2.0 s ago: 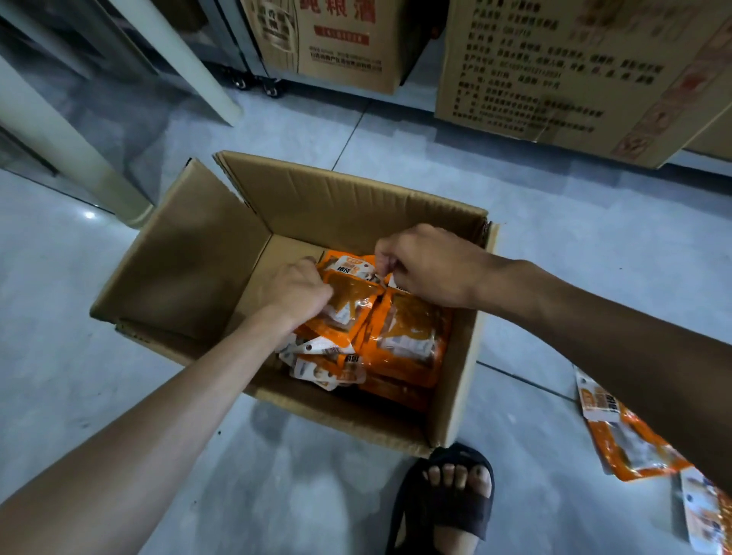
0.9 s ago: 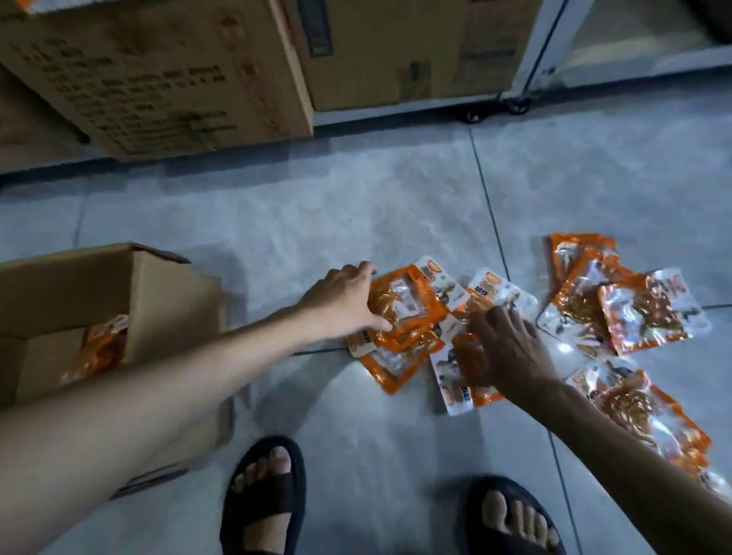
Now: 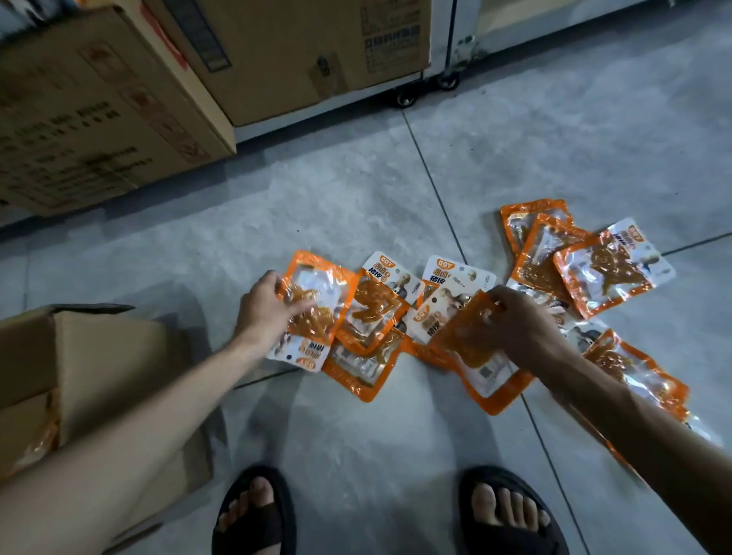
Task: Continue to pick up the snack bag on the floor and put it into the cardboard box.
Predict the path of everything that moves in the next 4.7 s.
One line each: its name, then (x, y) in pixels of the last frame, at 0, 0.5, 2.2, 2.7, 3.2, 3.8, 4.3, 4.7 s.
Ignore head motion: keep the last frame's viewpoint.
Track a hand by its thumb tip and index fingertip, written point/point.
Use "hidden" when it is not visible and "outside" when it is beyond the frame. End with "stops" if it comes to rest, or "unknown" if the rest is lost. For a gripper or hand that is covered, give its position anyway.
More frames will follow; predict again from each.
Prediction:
orange snack bag: (311, 309) (373, 300) hidden outside (80, 435) (70, 439) (44, 450) (44, 450)
orange snack bag: (475, 343) (461, 340) outside (1, 417) (86, 443) (89, 423) stops
orange snack bag: (366, 366) (366, 366) (366, 366) (366, 366) (366, 366) (366, 366) (366, 366) (379, 337)
orange snack bag: (455, 281) (455, 281) (455, 281) (455, 281) (455, 281) (455, 281) (455, 281) (456, 303)
left hand: (317, 301)/(296, 292) (375, 293)/(346, 272) unknown
right hand: (463, 329)/(474, 302) (456, 320)/(470, 303) outside unknown

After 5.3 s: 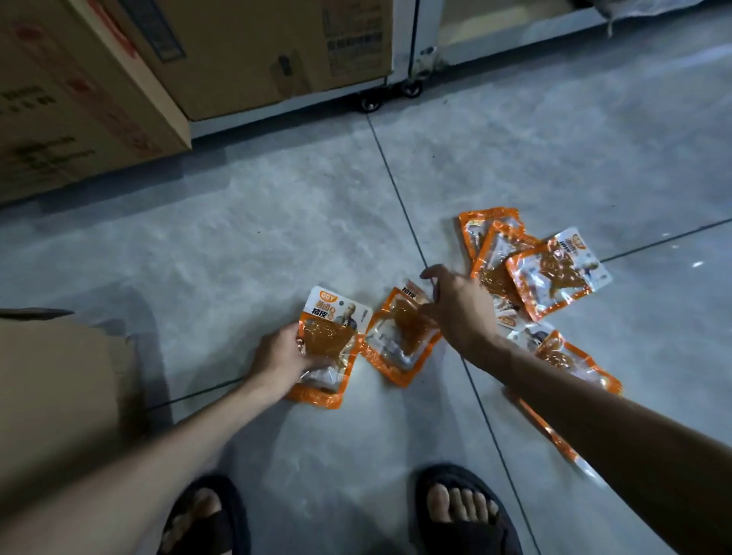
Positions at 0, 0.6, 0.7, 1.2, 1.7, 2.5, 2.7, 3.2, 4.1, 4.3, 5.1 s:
orange snack bag: (327, 347) (377, 339) (377, 345) (394, 360) (390, 354) (185, 314) outside outside outside outside outside
orange snack bag: (403, 332) (416, 330) (416, 331) (442, 337) (437, 331) hidden hidden hidden hidden hidden hidden
orange snack bag: (566, 360) (566, 360) (566, 360) (541, 383) (515, 365) (246, 305) (72, 318) outside outside outside outside
left hand: (339, 363)/(316, 344) (379, 362)/(371, 330) (382, 365)/(371, 320) (412, 368)/(404, 351) (398, 354)/(400, 338) (162, 313)/(172, 285) outside outside outside outside (75, 319)/(73, 292)
right hand: (420, 302)/(426, 279) (432, 315)/(418, 316) (433, 314)/(418, 317) (555, 351)/(578, 338) (522, 351)/(523, 329) (223, 258)/(227, 268) (60, 293)/(78, 294) outside outside outside (200, 310)/(174, 321)

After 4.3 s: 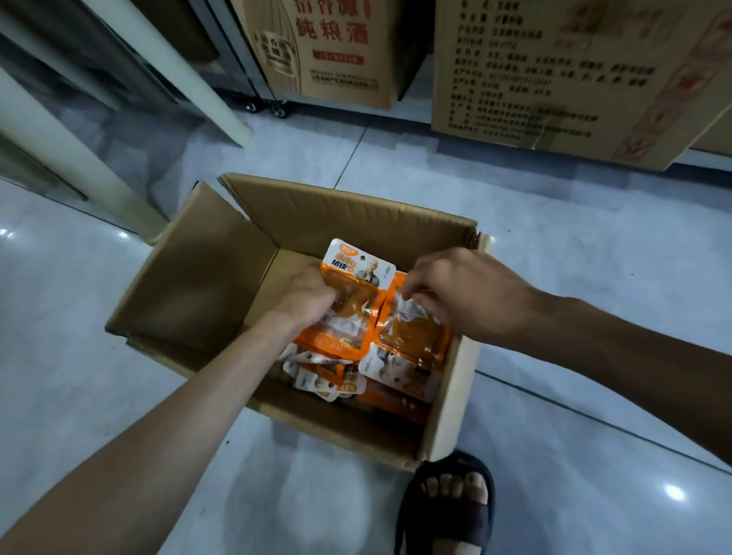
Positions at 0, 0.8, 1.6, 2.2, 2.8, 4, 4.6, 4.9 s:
orange snack bag: (409, 338) (504, 309) stops
orange snack bag: outside outside outside outside outside outside outside (599, 184)
orange snack bag: outside outside outside outside outside outside (689, 345) (564, 191)
orange snack bag: outside outside outside outside outside outside (590, 308) (391, 216)
left hand: (354, 286)/(345, 287) (700, 322)/(662, 284) outside outside outside outside (618, 312)/(615, 285) (378, 206)/(347, 172)
right hand: (412, 292)/(397, 294) outside/(704, 362) outside outside outside outside (691, 350)/(657, 320) (542, 191)/(524, 160)

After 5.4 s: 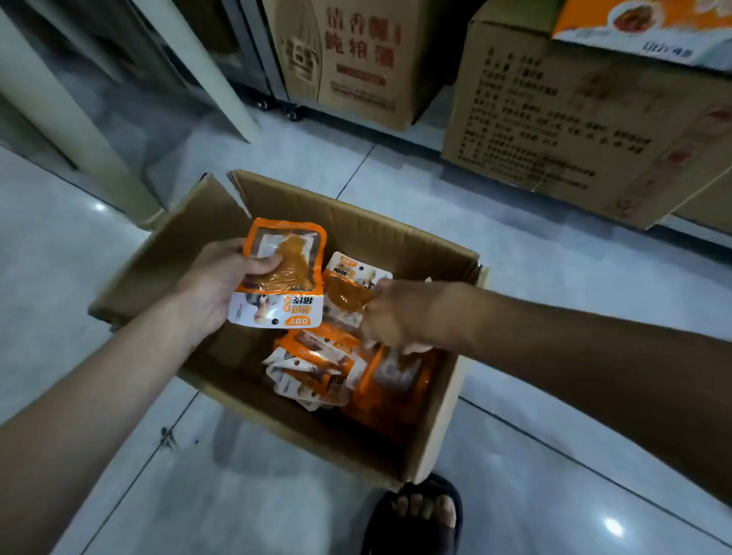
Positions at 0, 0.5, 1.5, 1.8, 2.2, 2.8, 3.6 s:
orange snack bag: (395, 372) (393, 365) (442, 342) (442, 342) hidden hidden hidden
orange snack bag: (395, 372) (392, 365) (442, 342) (442, 342) hidden hidden hidden
orange snack bag: (280, 275) (299, 286) (348, 322) stops
orange snack bag: outside outside outside outside outside (717, 471) (393, 262)
left hand: (286, 261)/(283, 251) (306, 269)/(300, 259) (434, 277)/(422, 247) (710, 360)/(694, 323) (718, 492)/(693, 460) (711, 479)/(659, 428) (391, 249)/(396, 243)
right hand: (389, 333)/(365, 331) (380, 341)/(349, 320) (531, 281)/(509, 278) outside outside outside (527, 258)/(506, 281)

